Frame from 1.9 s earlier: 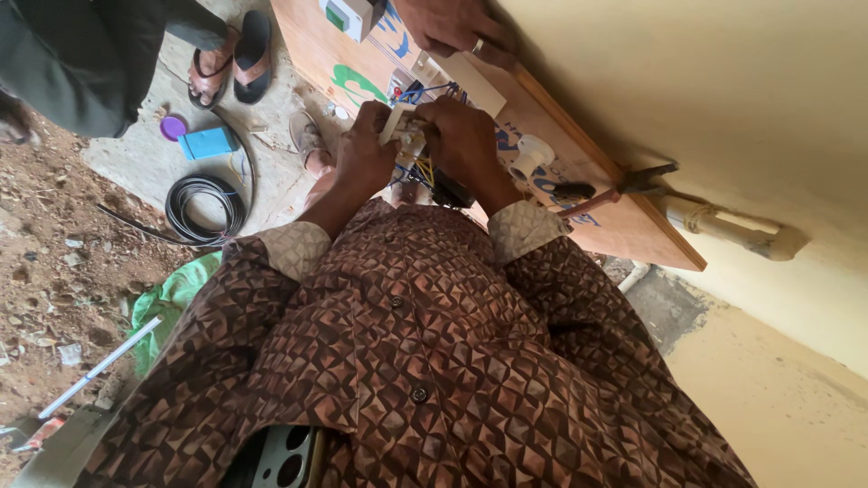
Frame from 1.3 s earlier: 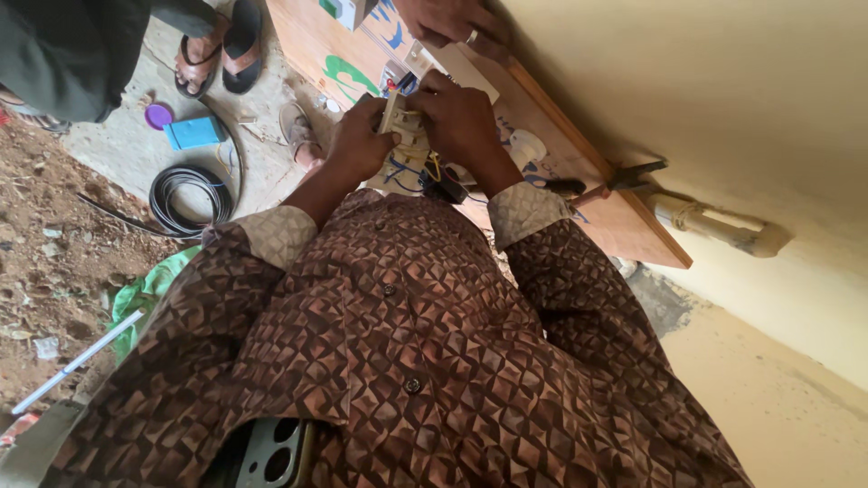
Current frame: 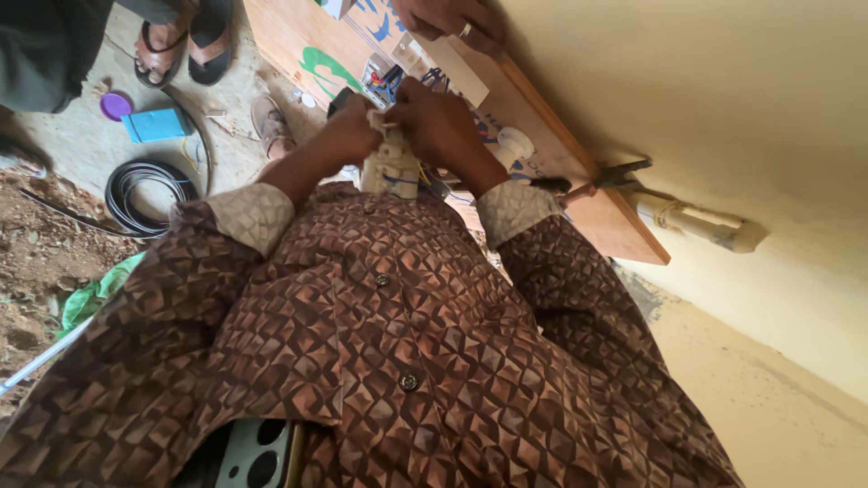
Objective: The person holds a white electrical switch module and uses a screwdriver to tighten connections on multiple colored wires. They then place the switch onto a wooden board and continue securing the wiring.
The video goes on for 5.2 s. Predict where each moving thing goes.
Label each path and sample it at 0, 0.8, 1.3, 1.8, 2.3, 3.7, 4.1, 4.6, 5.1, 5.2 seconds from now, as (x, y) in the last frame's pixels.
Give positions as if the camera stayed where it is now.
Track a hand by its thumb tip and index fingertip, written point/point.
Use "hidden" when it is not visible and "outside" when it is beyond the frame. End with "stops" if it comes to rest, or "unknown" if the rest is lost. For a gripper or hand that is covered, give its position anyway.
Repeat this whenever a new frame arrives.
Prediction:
white switch module with wires: (391, 160) (406, 160) (404, 164) (414, 165) (412, 164) stops
yellow screwdriver: hidden hidden hidden hidden (436, 153) (425, 152) (425, 149) (426, 143) (418, 142) (417, 141)
left hand: (376, 137)/(375, 120) (403, 132)/(409, 128) (406, 137)/(411, 128) (409, 148)/(417, 147) (416, 139)/(412, 150) (403, 144)/(398, 144) (404, 142)/(405, 150) (403, 138)/(399, 150) stops
right hand: (399, 126)/(389, 121) (405, 132)/(408, 120) (404, 138)/(412, 118) (488, 138)/(467, 109) (457, 159)/(450, 142) (436, 163)/(440, 148) (436, 160)/(441, 144) (434, 154)/(447, 136) (424, 158)/(424, 130) (428, 145)/(431, 129)

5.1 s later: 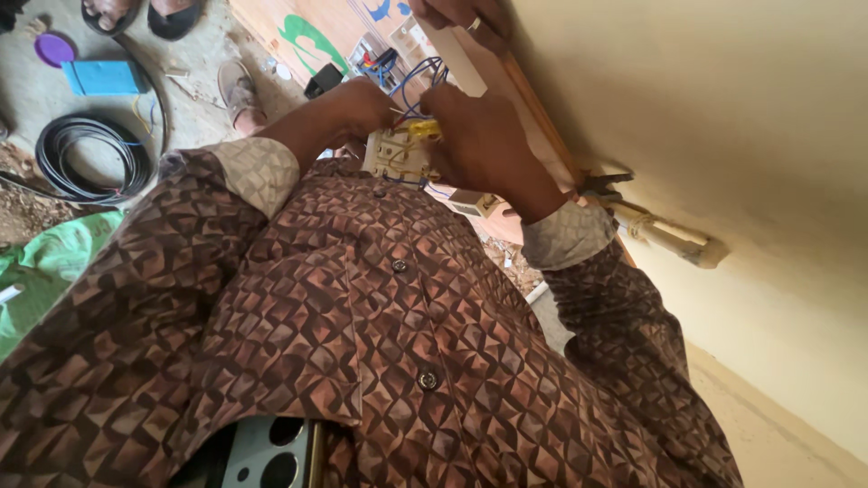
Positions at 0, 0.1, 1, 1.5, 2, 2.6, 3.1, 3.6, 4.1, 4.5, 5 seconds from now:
left hand: (399, 128)/(392, 133) (398, 124)/(390, 132) (402, 130)/(400, 139) (403, 131)/(392, 140) (405, 129)/(398, 136) (395, 135)/(391, 141) (398, 132)/(388, 132) (368, 154)/(375, 138) (383, 144)/(380, 142) (403, 130)/(394, 123) (394, 135)/(396, 131)
right hand: (424, 147)/(429, 116) (430, 134)/(436, 116) (455, 150)/(455, 132) (443, 155)/(445, 138) (445, 154)/(445, 136) (432, 157)/(438, 140) (426, 156)/(435, 140) (432, 167)/(442, 159) (428, 144)/(446, 154) (440, 166)/(451, 158) (437, 167)/(447, 162)

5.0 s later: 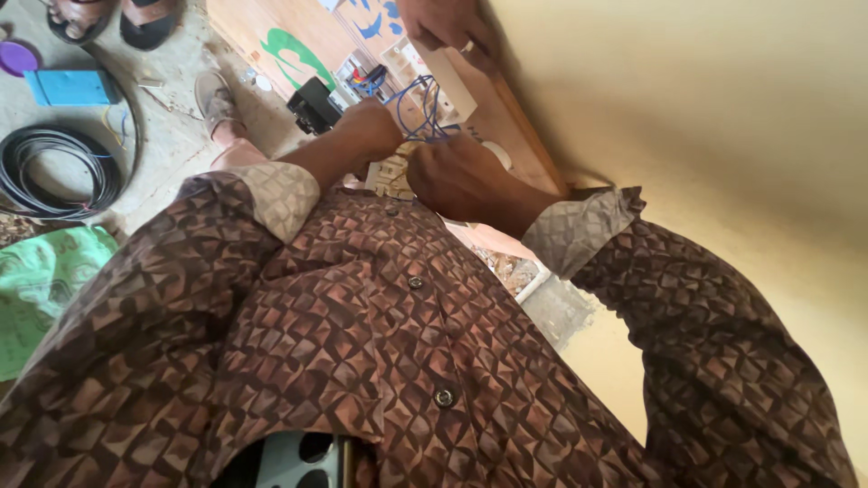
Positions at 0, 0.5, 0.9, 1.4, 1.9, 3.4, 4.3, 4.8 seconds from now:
left hand: (377, 149)/(378, 145) (369, 154)/(373, 147) (361, 153)/(371, 148) (359, 158)/(370, 152) (392, 142)/(384, 138) (386, 137)/(378, 139) (382, 134)/(373, 134) (375, 143)/(359, 133)
right hand: (425, 180)/(434, 175) (427, 184)/(424, 170) (442, 169)/(427, 154) (431, 174)/(419, 158) (428, 180)/(431, 165) (429, 171)/(415, 155) (416, 177)/(411, 156) (410, 177)/(406, 169)

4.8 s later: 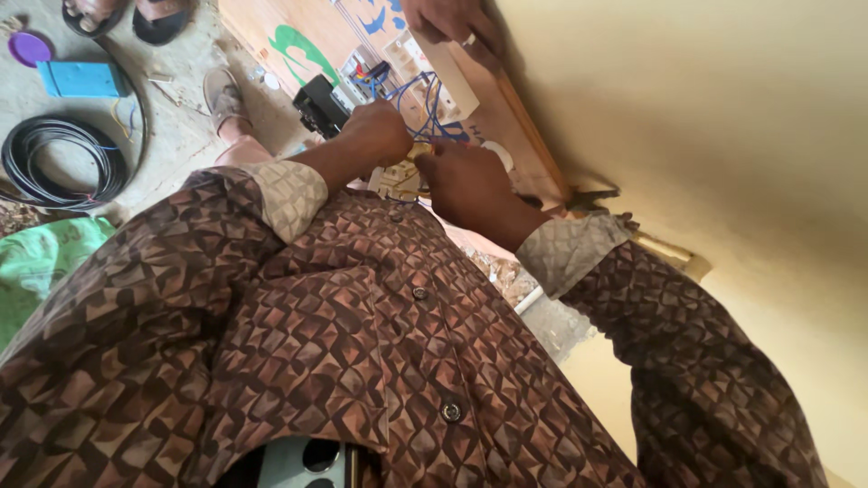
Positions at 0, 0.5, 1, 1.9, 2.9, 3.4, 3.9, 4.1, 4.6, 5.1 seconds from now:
white switch module with wires: (399, 175) (402, 178) (385, 158) (387, 121) (395, 116) (394, 126) (406, 122) (402, 127) (404, 133) (422, 124)
yellow screwdriver: hidden (428, 157) (444, 147) (469, 132) (412, 93) (421, 88) (449, 92) (420, 98) (427, 90) (437, 81)
left hand: (398, 143)/(383, 132) (405, 155)/(389, 159) (390, 108)/(372, 129) (387, 100)/(398, 99) (403, 68)/(418, 93) (405, 83)/(418, 98) (408, 76)/(425, 102) (409, 73)/(423, 100) (411, 81)/(424, 107) (420, 70)/(441, 97)
right hand: (431, 179)/(427, 171) (438, 169)/(435, 158) (414, 187)/(435, 164) (475, 144)/(482, 132) (412, 110)/(418, 102) (416, 114)/(421, 103) (433, 108)/(434, 98) (422, 111)/(426, 100) (420, 111)/(427, 101) (429, 99)/(436, 89)

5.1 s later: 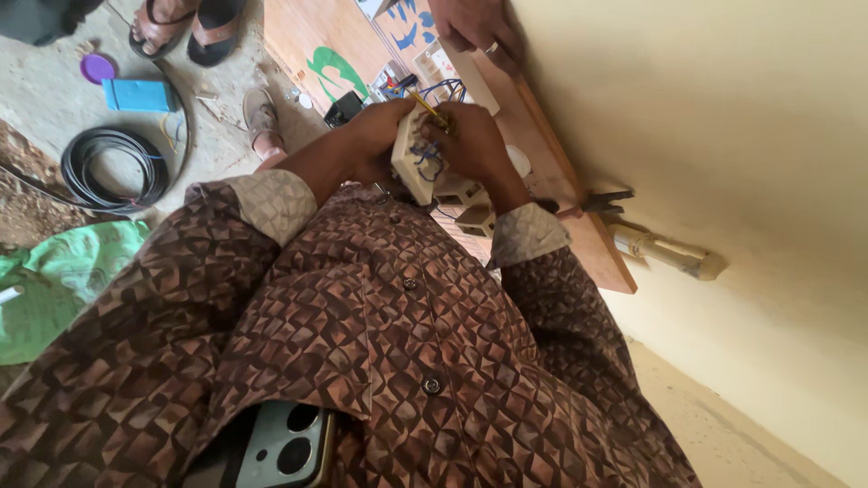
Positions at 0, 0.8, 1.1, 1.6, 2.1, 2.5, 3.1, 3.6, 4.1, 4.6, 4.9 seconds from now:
yellow screwdriver: (431, 111) (439, 97) (437, 101) (456, 158) (444, 156) (442, 154) (448, 159) (438, 160) stops
left hand: (415, 102)/(436, 127) (433, 99)/(442, 129) (431, 101)/(440, 128) (409, 107)/(428, 132) (410, 112)/(428, 134) (411, 111)/(430, 134) (412, 113)/(428, 134) (412, 122)/(427, 138) stops
right hand: (424, 128)/(431, 119) (436, 123)/(443, 123) (427, 125)/(432, 123) (460, 170)/(452, 147) (456, 171)/(449, 153) (457, 164)/(448, 152) (454, 171)/(453, 152) (453, 175)/(458, 161) stops

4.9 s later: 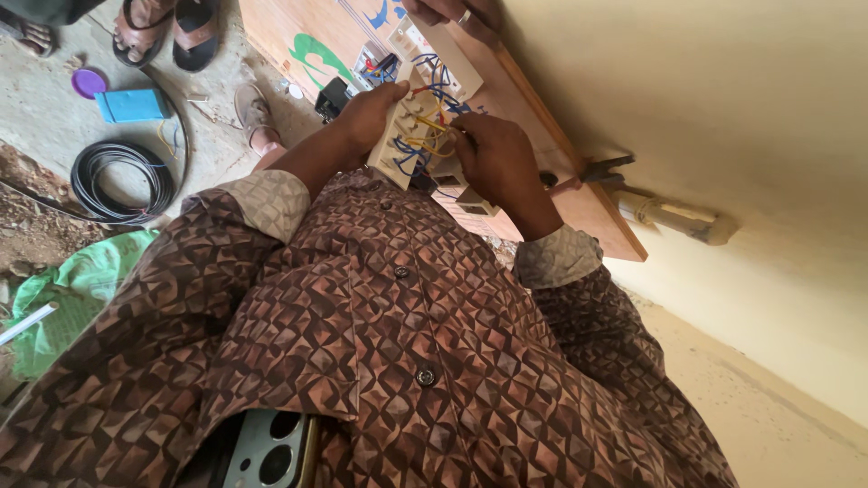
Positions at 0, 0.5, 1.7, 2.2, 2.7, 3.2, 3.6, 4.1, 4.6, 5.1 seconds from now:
white switch module with wires: (406, 134) (407, 134) (394, 142) (395, 146) (396, 145) (388, 147) (378, 146) (383, 148) (379, 132) (403, 116)
yellow screwdriver: (435, 125) (437, 127) (432, 138) (435, 150) (435, 153) (422, 155) (413, 155) (431, 155) (466, 149) (482, 125)
left hand: (401, 86)/(422, 107) (403, 85)/(423, 105) (390, 101)/(422, 104) (396, 98)/(420, 108) (395, 99)/(420, 107) (396, 103)/(420, 113) (389, 104)/(413, 107) (382, 148)/(396, 122) (364, 121)/(377, 113) (386, 109)/(401, 96)
right hand: (453, 136)/(455, 131) (451, 137)/(454, 131) (449, 155)/(442, 134) (442, 165)/(437, 144) (440, 165)/(436, 145) (431, 159)/(437, 168) (424, 174)/(437, 166) (438, 172)/(445, 152) (481, 162)/(479, 155) (482, 144)/(489, 124)

